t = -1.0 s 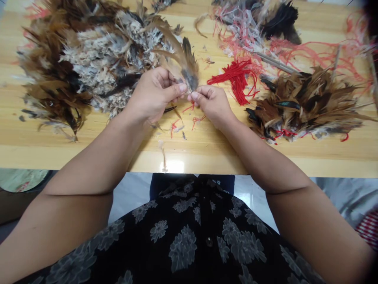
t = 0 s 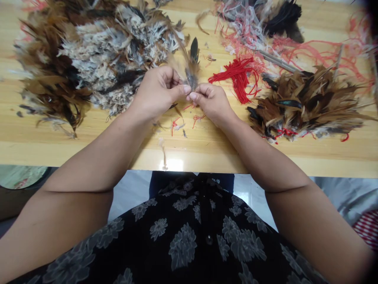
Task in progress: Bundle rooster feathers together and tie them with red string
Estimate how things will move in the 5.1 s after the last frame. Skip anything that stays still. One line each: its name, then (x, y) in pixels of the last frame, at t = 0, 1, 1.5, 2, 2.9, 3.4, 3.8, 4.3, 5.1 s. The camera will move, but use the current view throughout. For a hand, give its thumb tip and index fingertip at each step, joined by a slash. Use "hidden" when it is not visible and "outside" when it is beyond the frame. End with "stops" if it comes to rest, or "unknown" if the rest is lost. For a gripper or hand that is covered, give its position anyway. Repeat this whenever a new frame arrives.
bunch of brown rooster feathers: (191, 65) (195, 61) (192, 64) (192, 63) (193, 61) (194, 58) (186, 60) (189, 62) (197, 59)
left hand: (202, 88)/(179, 87) (160, 97)/(156, 95) (186, 76)/(172, 77) (191, 81)/(178, 79) unknown
right hand: (177, 90)/(187, 100) (185, 84)/(194, 98) (184, 85)/(187, 97) (177, 89)/(186, 98) (177, 83)/(188, 98) (179, 86)/(190, 97) (174, 90)/(187, 101) (176, 88)/(189, 100) (188, 86)/(194, 98)

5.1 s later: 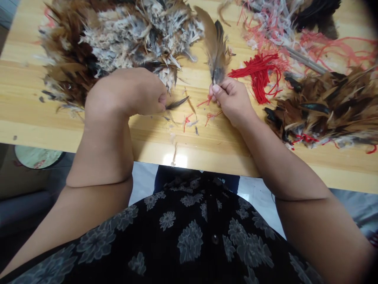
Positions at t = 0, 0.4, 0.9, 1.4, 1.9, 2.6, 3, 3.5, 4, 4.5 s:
bunch of brown rooster feathers: (217, 54) (217, 53) (210, 54) (213, 53) (214, 51) (207, 55) (208, 54) (236, 36) (227, 43) (214, 51)
slim black feather: (177, 103) (196, 64) (193, 60) (193, 55) (199, 64) hidden hidden hidden hidden hidden
left hand: (157, 111)/(149, 103) (189, 79)/(184, 77) (216, 76)/(195, 76) (215, 74)/(193, 76) (221, 82)/(200, 77) (222, 82)/(201, 87) (223, 74)/(200, 81) (188, 66)/(188, 55) (207, 72)/(204, 71) (202, 80)/(204, 81)
right hand: (204, 81)/(209, 95) (204, 82)/(205, 94) (194, 82)/(201, 94) (193, 78)/(201, 92) (190, 80)/(205, 94) (194, 90)/(206, 100) (191, 79)/(208, 97) (211, 64)/(222, 82) (208, 67)/(215, 85) (198, 70)/(207, 91)

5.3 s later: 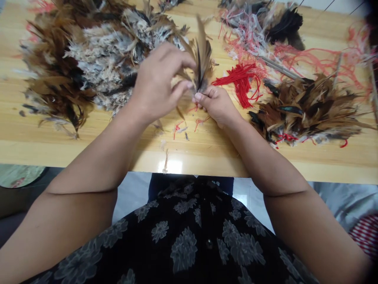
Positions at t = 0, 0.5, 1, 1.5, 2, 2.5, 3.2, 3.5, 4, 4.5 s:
bunch of brown rooster feathers: (201, 63) (197, 65) (192, 67) (182, 62) (178, 62) (178, 58) (192, 62) (207, 50) (202, 55) (205, 54)
left hand: (185, 85)/(189, 71) (201, 86)/(183, 89) (200, 89)/(185, 90) (201, 78)/(184, 86) (198, 79)/(180, 87) (199, 76)/(183, 83) (210, 85)/(193, 89) (173, 61)/(157, 56) (166, 76)/(168, 78) (184, 61)/(173, 67)
right hand: (184, 91)/(193, 101) (180, 88)/(193, 102) (177, 90)/(191, 104) (176, 92)/(188, 103) (178, 93)/(190, 99) (178, 86)/(191, 98) (182, 89)/(200, 103) (194, 80)/(204, 95) (193, 81)/(200, 97) (193, 81)/(199, 96)

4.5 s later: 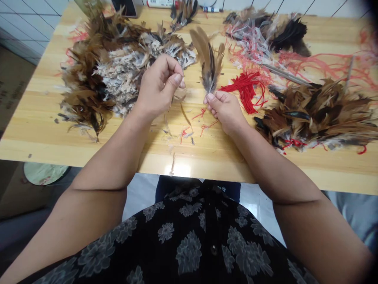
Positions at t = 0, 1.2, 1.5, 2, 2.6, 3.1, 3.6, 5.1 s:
bunch of brown rooster feathers: (210, 66) (202, 75) (216, 63) (213, 65) (205, 71) (202, 75) stops
curved dark-tipped brown feather: hidden hidden hidden (184, 99) (195, 104) (193, 111) stops
left hand: (191, 74)/(182, 78) (194, 88)/(192, 77) unknown
right hand: (200, 90)/(205, 103) (194, 98)/(201, 107) (204, 90)/(209, 100) (202, 91)/(207, 101) (194, 93)/(198, 105) (187, 93)/(194, 105) (189, 95)/(198, 107) (192, 96)/(199, 106)

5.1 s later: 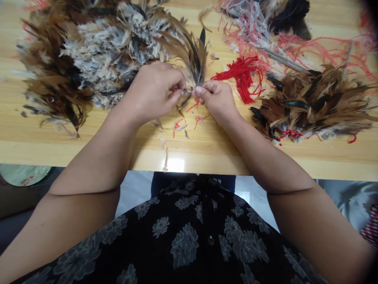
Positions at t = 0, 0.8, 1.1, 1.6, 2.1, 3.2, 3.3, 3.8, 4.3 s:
bunch of brown rooster feathers: (196, 58) (186, 63) (202, 48) (194, 58) (184, 56) (201, 50) (200, 50) (198, 53) (191, 58)
left hand: (183, 94)/(177, 89) (189, 91)/(184, 92) (175, 76)/(172, 71) (206, 84)/(190, 86) (204, 80)/(186, 89) (197, 72)/(180, 71) (203, 78)/(181, 70) (205, 80)/(182, 70) (219, 79)/(195, 92)
right hand: (184, 84)/(192, 96) (184, 93)/(192, 101) (189, 81)/(196, 94) (180, 86)/(190, 100) (173, 89)/(190, 100) (185, 74)/(194, 93) (183, 73)/(193, 94) (177, 82)/(193, 98) (181, 85)/(199, 101)

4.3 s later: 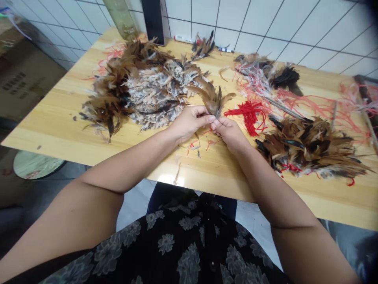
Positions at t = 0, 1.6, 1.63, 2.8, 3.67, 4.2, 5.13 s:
bunch of brown rooster feathers: (213, 100) (231, 91) (231, 91) (229, 91) (226, 93) (223, 93) (222, 93)
wispy light brown feather: hidden (197, 99) (198, 100) (199, 106) (202, 108) (203, 110) (200, 94)
left hand: (232, 117)/(211, 122) (183, 101)/(181, 103) (184, 103)/(182, 104) (189, 101)/(187, 105) (201, 116)/(194, 116) (192, 113)/(193, 115) (208, 106)/(196, 107)
right hand: (202, 116)/(213, 129) (218, 111)/(221, 118) (218, 112)/(221, 118) (215, 109)/(220, 120) (214, 109)/(218, 121) (212, 109)/(217, 122) (213, 109)/(215, 122)

